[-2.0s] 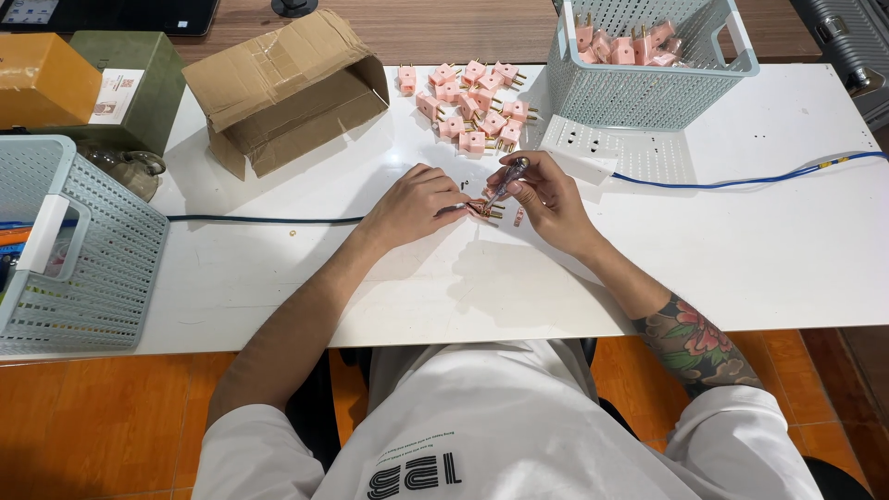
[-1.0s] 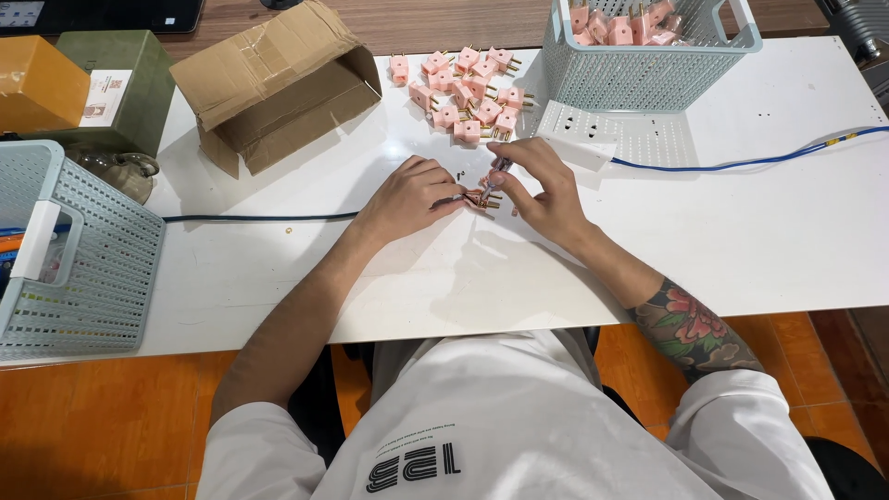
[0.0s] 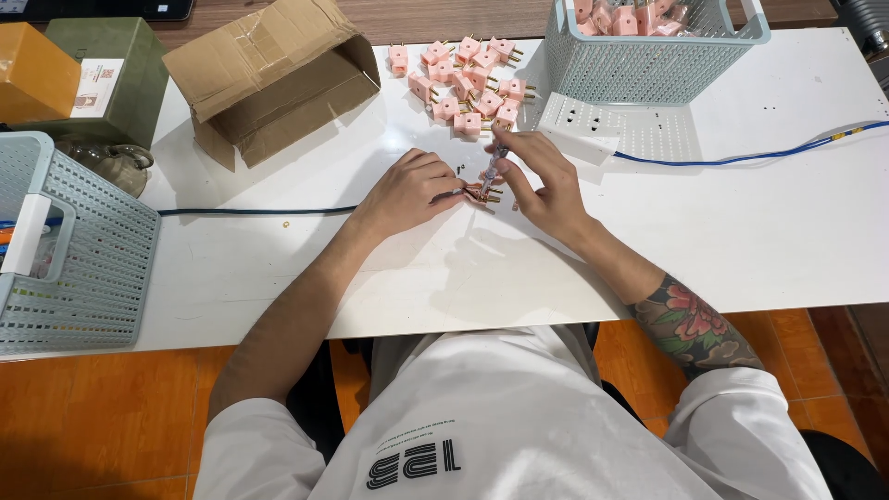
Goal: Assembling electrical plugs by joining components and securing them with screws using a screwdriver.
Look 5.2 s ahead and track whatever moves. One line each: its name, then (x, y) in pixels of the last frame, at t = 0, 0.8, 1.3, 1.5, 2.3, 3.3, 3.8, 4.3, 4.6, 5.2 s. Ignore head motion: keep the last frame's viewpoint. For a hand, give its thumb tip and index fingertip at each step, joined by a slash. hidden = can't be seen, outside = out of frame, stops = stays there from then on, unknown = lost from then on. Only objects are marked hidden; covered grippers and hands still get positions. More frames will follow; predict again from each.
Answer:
clear-handled screwdriver: (492, 169) (495, 170) (493, 169) (493, 169) (494, 169) (524, 145) (525, 140) (577, 100) (533, 156) (514, 158)
small pink cable clamp: (515, 207) (515, 207) (515, 207) (515, 207) (515, 207) (515, 207) (515, 207) (515, 207) (511, 203) (497, 200)
left hand: (460, 195)/(461, 187) (460, 198)/(460, 189) (461, 196)/(462, 188) (462, 195)/(461, 188) (461, 196)/(462, 188) (470, 202)/(467, 175) (471, 207)/(466, 190) (472, 209)/(464, 178) (460, 181)/(455, 163) (473, 207)/(474, 184)
right hand: (499, 162)/(493, 129) (506, 161)/(493, 128) (494, 163)/(490, 132) (496, 160)/(491, 132) (499, 169)/(497, 124) (533, 144)/(534, 108) (532, 139)/(536, 107) (577, 121)/(550, 107) (511, 206)/(519, 189) (491, 210)/(495, 185)

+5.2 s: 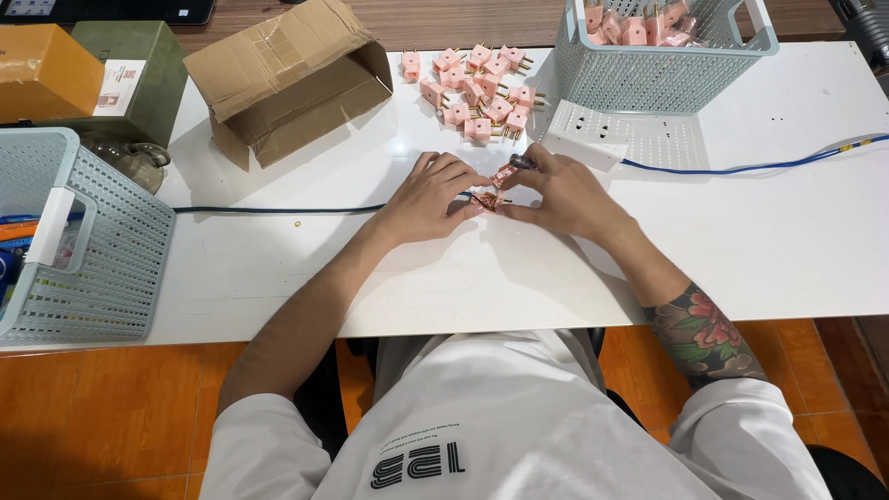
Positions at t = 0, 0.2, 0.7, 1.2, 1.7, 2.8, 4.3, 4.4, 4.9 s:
clear-handled screwdriver: (525, 162) (520, 165) (519, 165) (548, 141) (535, 167) (523, 169) (545, 169) (540, 174) (530, 185)
left hand: (484, 210)/(485, 187) (482, 209)/(484, 189) (483, 207)/(483, 189) (489, 205)/(490, 190) (465, 169)/(469, 159) (484, 184)/(484, 176) (478, 180)/(485, 164) (478, 180)/(485, 164) (482, 183)/(490, 171)
right hand: (501, 213)/(505, 188) (498, 213)/(503, 192) (497, 213)/(501, 190) (539, 149)/(532, 109) (529, 170)/(522, 158) (520, 183)/(527, 173) (526, 177)/(528, 168) (523, 182)/(527, 174) (520, 198)/(522, 182)

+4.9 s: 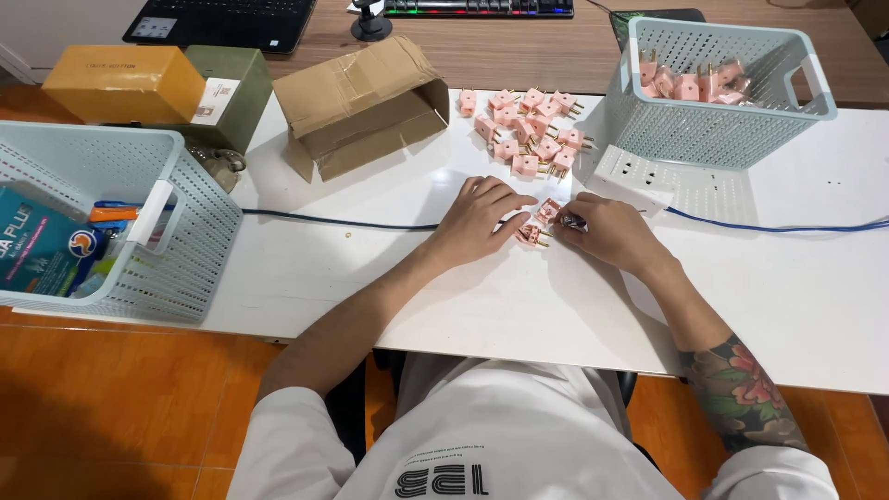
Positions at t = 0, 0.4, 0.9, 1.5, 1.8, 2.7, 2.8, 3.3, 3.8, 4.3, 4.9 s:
clear-handled screwdriver: (572, 222) (574, 211) (570, 220) (573, 223) (567, 227) (563, 200) (561, 204) (556, 205) stops
left hand: (526, 215)/(536, 205) (541, 212)/(544, 209) (533, 209)/(536, 210) (533, 239)/(531, 220) stops
right hand: (561, 234)/(564, 219) (546, 217)/(548, 206) (542, 217)/(542, 208) (552, 234)/(545, 224) (541, 237)/(540, 228) (563, 201)/(562, 172) (560, 204)/(557, 176) (554, 209)/(563, 169) (567, 195)/(551, 178) (561, 199)/(553, 177) (558, 201)/(549, 180)

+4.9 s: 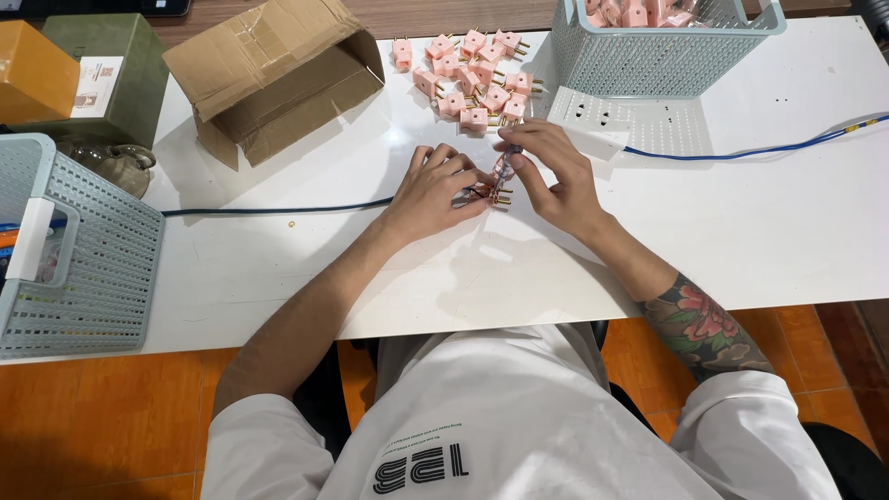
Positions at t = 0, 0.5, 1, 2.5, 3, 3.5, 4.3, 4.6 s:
clear-handled screwdriver: (504, 167) (505, 166) (509, 165) (541, 141) (541, 135) (526, 145) (525, 137) (531, 144)
pink plug base with brass pins: (492, 196) (491, 196) (491, 196) (483, 190) (481, 188) (482, 177) (481, 161) (478, 164)
pink plug cover: (500, 167) (500, 167) (500, 167) (501, 170) (498, 160) (483, 172) (481, 158) (478, 160)
left hand: (488, 201)/(486, 186) (488, 202)/(486, 185) (488, 203)/(489, 184) (469, 186)/(476, 171) (465, 185)/(472, 166) (460, 171)/(469, 152) (468, 168)/(478, 142) (466, 167)/(477, 142)
right hand: (509, 157)/(497, 134) (512, 155)/(497, 132) (516, 153)/(501, 128) (509, 168)/(520, 164) (503, 179)/(511, 155) (496, 193)/(497, 166) (482, 173)/(488, 152) (485, 172)/(490, 145)

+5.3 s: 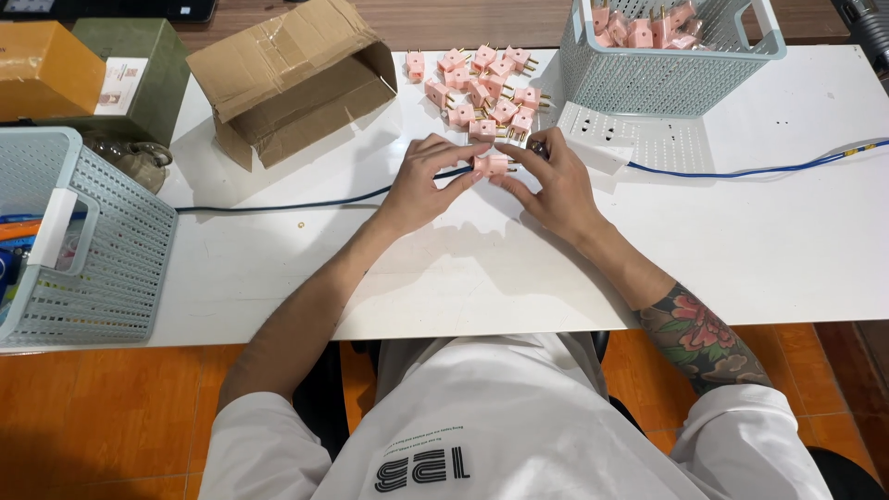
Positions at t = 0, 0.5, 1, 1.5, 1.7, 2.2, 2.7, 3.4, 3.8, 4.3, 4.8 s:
clear-handled screwdriver: (538, 147) (518, 142) (505, 150) (512, 154) (518, 149) (527, 142) (539, 131) (500, 149) (516, 146) (510, 155) (530, 143)
pink plug base with brass pins: (490, 165) (460, 146) (460, 151) (467, 169) (469, 168) (481, 165) (477, 154) (470, 145) (471, 154) (475, 163) (485, 166)
pink plug cover: (490, 162) (460, 144) (460, 149) (467, 166) (469, 166) (481, 162) (477, 153) (470, 143) (471, 153) (475, 162) (485, 165)
dark blue cable: (329, 203) (317, 192) (318, 191) (319, 193) (321, 193) (324, 192) (330, 216) (329, 223) (329, 227) (332, 222) (339, 218)
left hand: (479, 175)/(486, 146) (457, 152)/(453, 140) (456, 150)/(452, 144) (472, 165)/(472, 160) (474, 168)/(473, 162) (476, 171)/(477, 157) (467, 157)/(480, 146) (466, 158)/(463, 141) (471, 164)/(467, 153) (477, 174)/(477, 157) (477, 175)/(479, 159)
right hand: (497, 176)/(501, 150) (490, 162)/(491, 156) (481, 172)/(486, 168) (479, 172)/(484, 168) (479, 170)/(485, 163) (484, 168)/(494, 159) (518, 138)/(497, 141) (476, 181)/(480, 173) (484, 174)/(491, 167) (486, 169)/(489, 165) (511, 156)/(522, 110)

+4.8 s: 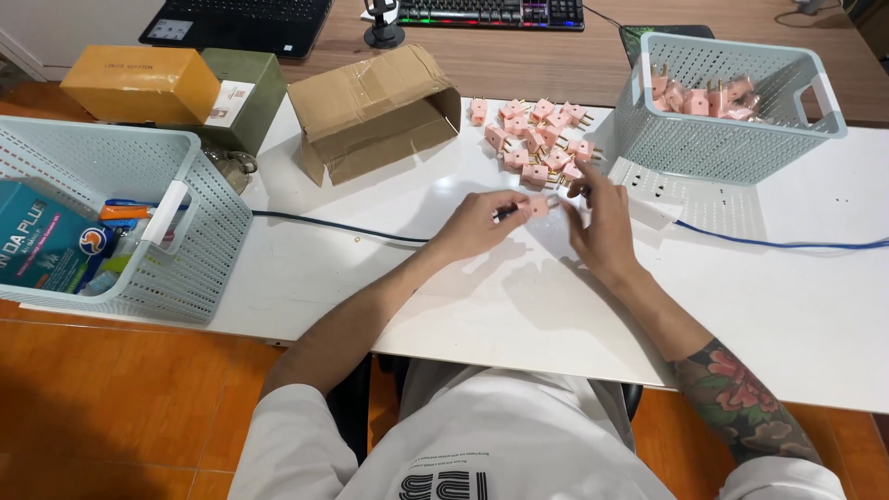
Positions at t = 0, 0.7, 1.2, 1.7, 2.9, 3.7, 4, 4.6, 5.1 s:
clear-handled screwdriver: (582, 190) (567, 204) (564, 210) (563, 208) (551, 206) stops
pink plug base with brass pins: (536, 207) (515, 172) (516, 175) (517, 176) (521, 174) (530, 187) (535, 189) stops
pink plug cover: (536, 206) (515, 171) (516, 173) (517, 174) (521, 173) (530, 185) (535, 188) stops
left hand: (528, 214)/(531, 200) (512, 180)/(514, 178) (513, 184)/(515, 179) (513, 184)/(514, 181) (517, 186)/(517, 178) (522, 198)/(522, 193) (525, 199)/(528, 194) stops
right hand: (562, 201)/(578, 160) (568, 216)/(587, 217) (568, 213)/(574, 205) (569, 214)/(565, 209) (541, 213)/(552, 204) (546, 220)/(549, 205) (558, 206)/(545, 209) (550, 213)/(554, 206) (553, 211)/(546, 223)

